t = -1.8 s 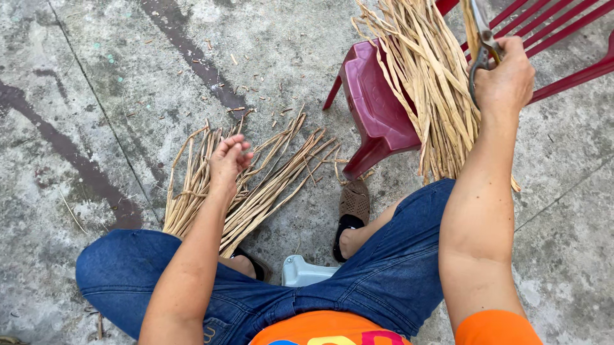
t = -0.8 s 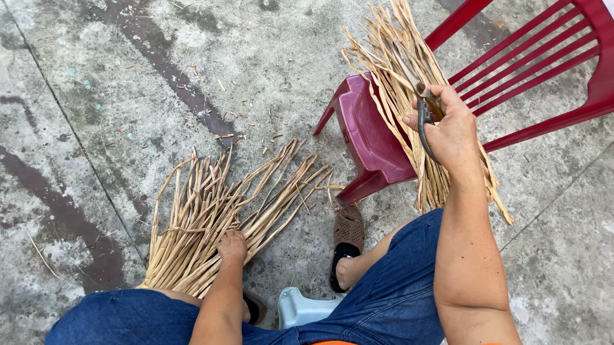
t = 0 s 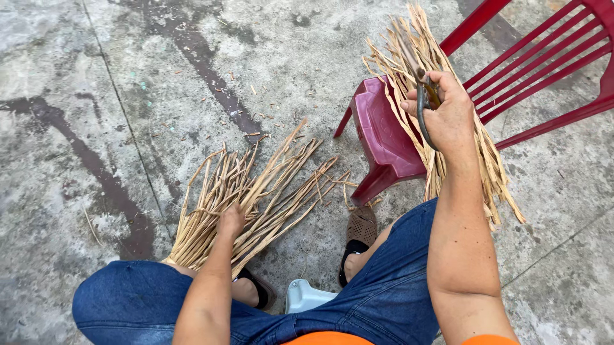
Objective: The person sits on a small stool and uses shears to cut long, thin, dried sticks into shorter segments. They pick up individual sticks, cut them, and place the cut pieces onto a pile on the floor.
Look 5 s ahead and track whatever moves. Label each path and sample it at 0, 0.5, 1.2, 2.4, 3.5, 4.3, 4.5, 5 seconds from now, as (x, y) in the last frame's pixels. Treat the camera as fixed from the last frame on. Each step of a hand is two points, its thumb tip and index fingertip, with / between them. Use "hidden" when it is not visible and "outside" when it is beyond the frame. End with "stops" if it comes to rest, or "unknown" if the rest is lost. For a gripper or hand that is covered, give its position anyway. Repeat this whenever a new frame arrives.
metal shears: (421, 83) (382, 99) (323, 130) (308, 147) (349, 121) (328, 132) (328, 132) (301, 158)
pair of dried tan stalks: (261, 179) (243, 129) (264, 124) (305, 121) (266, 152) (270, 159) (269, 160) (194, 156)
left hand: (248, 204)/(243, 204) (247, 173)/(252, 169) (256, 174)/(259, 172) (285, 182)/(282, 158) (250, 177)/(253, 168) (256, 181)/(257, 170) (255, 180)/(256, 170) (212, 160)/(227, 154)
right hand: (403, 104)/(420, 78) (360, 114)/(369, 102) (305, 144)/(313, 133) (285, 167)/(296, 153) (331, 141)/(341, 123) (317, 157)/(326, 136) (317, 157)/(325, 138) (290, 179)/(294, 149)

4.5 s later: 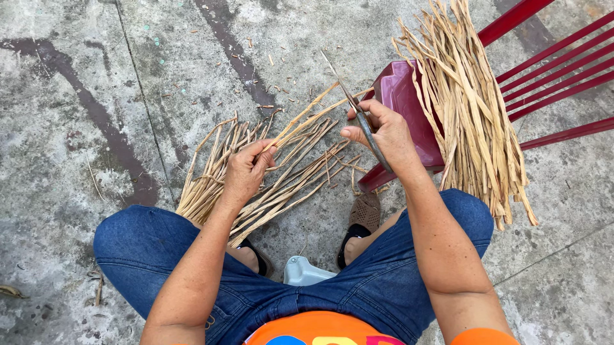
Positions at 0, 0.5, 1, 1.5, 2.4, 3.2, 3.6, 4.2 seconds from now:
metal shears: (356, 109) (326, 132) (328, 141) (423, 96) (524, 91) (491, 78) (484, 74) (445, 64)
pair of dried tan stalks: (290, 132) (219, 117) (223, 79) (389, 60) hidden hidden hidden hidden
pair of dried tan stalks: hidden hidden hidden hidden hidden hidden (276, 155) (271, 99)
left hand: (273, 150)/(275, 140) (236, 123)/(251, 119) (220, 72)/(243, 63) (292, 64)/(287, 44) (260, 175)/(254, 172) (265, 194)/(265, 190) (270, 177)/(262, 174) (261, 143)/(263, 143)
right hand: (342, 134)/(351, 115) (312, 153)/(320, 123) (314, 162)/(317, 135) (413, 111)/(420, 90) (501, 112)/(526, 98) (471, 98)/(495, 76) (461, 93)/(483, 70) (421, 76)/(436, 56)

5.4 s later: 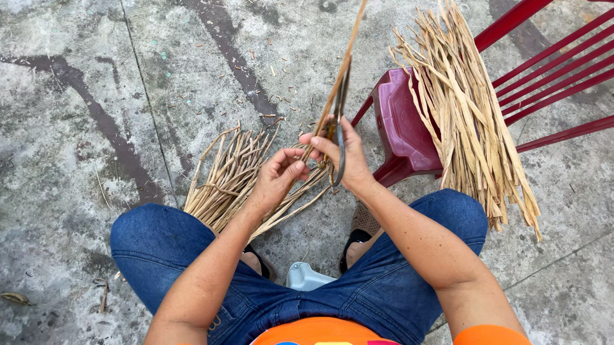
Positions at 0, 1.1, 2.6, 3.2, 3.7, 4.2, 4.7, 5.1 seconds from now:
metal shears: (340, 125) (367, 118) (384, 97) (386, 97) (382, 97) (318, 150) (445, 95) (513, 112)
pair of dried tan stalks: (331, 101) (253, 132) (297, 146) (296, 149) (277, 140) (200, 101) (425, 66) hidden
left hand: (301, 163)/(305, 154) (260, 147)/(262, 147) (278, 173)/(276, 168) (277, 176)/(275, 169) (270, 169)/(269, 162) (199, 101)/(227, 100) (270, 77)/(269, 60) (277, 130)/(279, 126)
right hand: (315, 138)/(320, 125) (349, 133)/(357, 114) (367, 121)/(378, 102) (368, 120)/(381, 102) (364, 120)/(373, 102) (305, 169)/(307, 137) (427, 101)/(440, 80) (494, 126)/(518, 110)

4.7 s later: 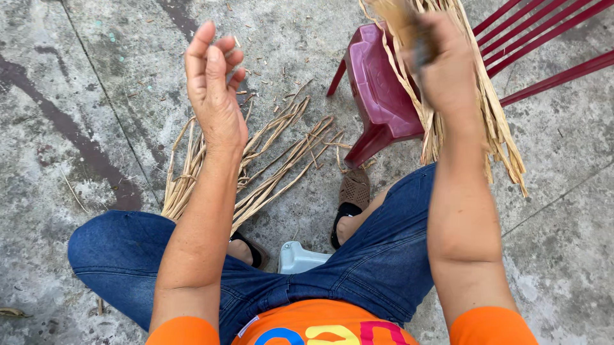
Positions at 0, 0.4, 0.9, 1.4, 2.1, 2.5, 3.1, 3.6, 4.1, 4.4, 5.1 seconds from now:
metal shears: (420, 48) (499, 58) (504, 42) (473, 24) (439, 26) (393, 34) (361, 39) (366, 28) (306, 101) (279, 117) (335, 78)
pair of dried tan stalks: hidden hidden hidden (274, 178) (261, 120) (238, 105) (233, 102) (324, 72) (305, 114) (274, 146) (230, 126)
left hand: (212, 51)/(209, 29) (244, 108)/(246, 103) (280, 194)/(259, 177) (261, 187)/(256, 183) (253, 148)/(258, 146) (241, 137)/(249, 129) (243, 134)/(253, 127) (282, 154)/(294, 152) (291, 163)/(293, 147) (288, 152)/(287, 139) (230, 129)/(257, 128)
right hand: (402, 58)/(414, 30) (478, 76)/(504, 55) (475, 56)/(499, 29) (444, 44)/(465, 14) (416, 49)/(433, 19) (376, 62)/(388, 29) (335, 57)/(342, 39) (341, 51)/(344, 22) (287, 131)/(286, 97) (273, 144)/(271, 110) (320, 110)/(322, 72)

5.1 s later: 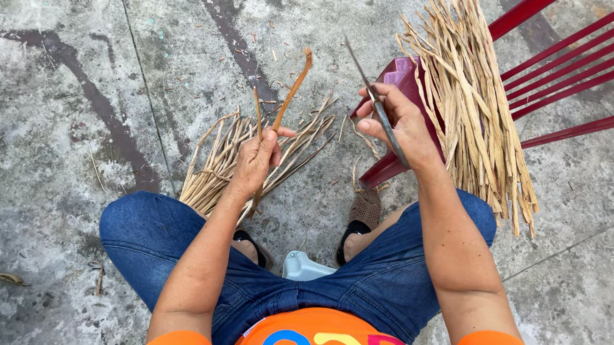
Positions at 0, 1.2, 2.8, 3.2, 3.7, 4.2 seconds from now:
metal shears: (375, 101) (334, 129) hidden (519, 102) (542, 86) (471, 68)
pair of dried tan stalks: (269, 129) (295, 132) hidden hidden hidden hidden
single dried tan stalk: hidden hidden hidden hidden (280, 180) (288, 111)
left hand: (270, 132)/(292, 136) (287, 143)/(293, 143) (260, 98)/(262, 94) (278, 184)/(270, 176) (264, 194)/(260, 188) (283, 137)/(293, 137)
right hand: (357, 127)/(363, 94) (327, 160)/(333, 122) unknown

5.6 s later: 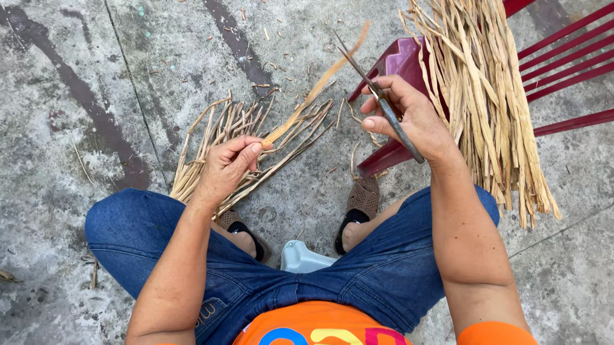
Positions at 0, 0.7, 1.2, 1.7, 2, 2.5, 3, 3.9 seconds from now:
metal shears: (376, 94) (353, 107) (375, 104) (585, 59) (560, 55) (511, 50) (437, 54) (375, 81)
single dried tan stalk: (297, 113) (245, 94) (306, 54) (558, 135) hidden hidden hidden hidden
pair of thin dried tan stalks: hidden hidden hidden hidden hidden (279, 157) (269, 142) (345, 97)
left hand: (259, 146)/(268, 146) (244, 120)/(255, 114) (226, 50)/(225, 24) (270, 175)/(260, 169) (257, 190)/(248, 173) (267, 176)/(261, 173) (256, 159)/(255, 152) (304, 173)/(313, 168)
right hand: (363, 123)/(368, 89) (330, 127)/(338, 97) (360, 119)/(363, 94) (558, 73)/(586, 44) (537, 78)/(564, 57) (484, 70)/(509, 46) (418, 82)/(441, 47) (342, 99)/(357, 85)

